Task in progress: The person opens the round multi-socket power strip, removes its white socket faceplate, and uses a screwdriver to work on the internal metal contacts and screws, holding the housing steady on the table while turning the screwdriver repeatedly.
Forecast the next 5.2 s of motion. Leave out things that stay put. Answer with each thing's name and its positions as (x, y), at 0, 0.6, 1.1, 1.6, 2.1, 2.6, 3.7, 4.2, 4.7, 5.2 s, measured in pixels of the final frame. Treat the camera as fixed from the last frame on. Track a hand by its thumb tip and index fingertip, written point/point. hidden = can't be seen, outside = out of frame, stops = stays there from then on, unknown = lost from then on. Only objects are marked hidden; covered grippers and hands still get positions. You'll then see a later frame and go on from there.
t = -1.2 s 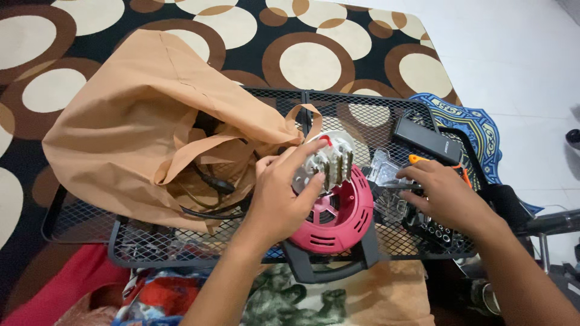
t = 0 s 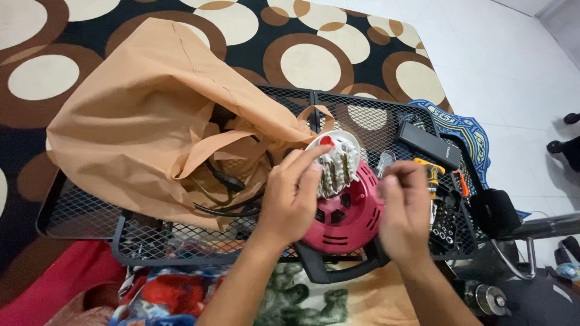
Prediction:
white round socket faceplate: (333, 163) (334, 152) (330, 158) (318, 162) (315, 165) (320, 166) (328, 168) stops
brass contact strip: hidden (348, 161) (373, 170) (368, 164) (348, 160) (340, 164) (346, 171) stops
left hand: (317, 166)/(328, 148) (321, 171)/(332, 145) (311, 168)/(323, 145) (298, 161)/(305, 137) (291, 160)/(296, 139) (300, 161)/(300, 142) (305, 164)/(305, 140) (307, 164)/(307, 139) (305, 165)/(305, 140) (309, 163)/(308, 143)
right hand: (386, 175)/(386, 169) (330, 181)/(336, 175) (363, 175)/(366, 175) (374, 159)/(374, 164) (348, 167)/(349, 167) (339, 169)/(341, 169) (345, 174)/(350, 174) (343, 175)/(348, 176) (341, 174)/(345, 176) (345, 170)/(352, 163)

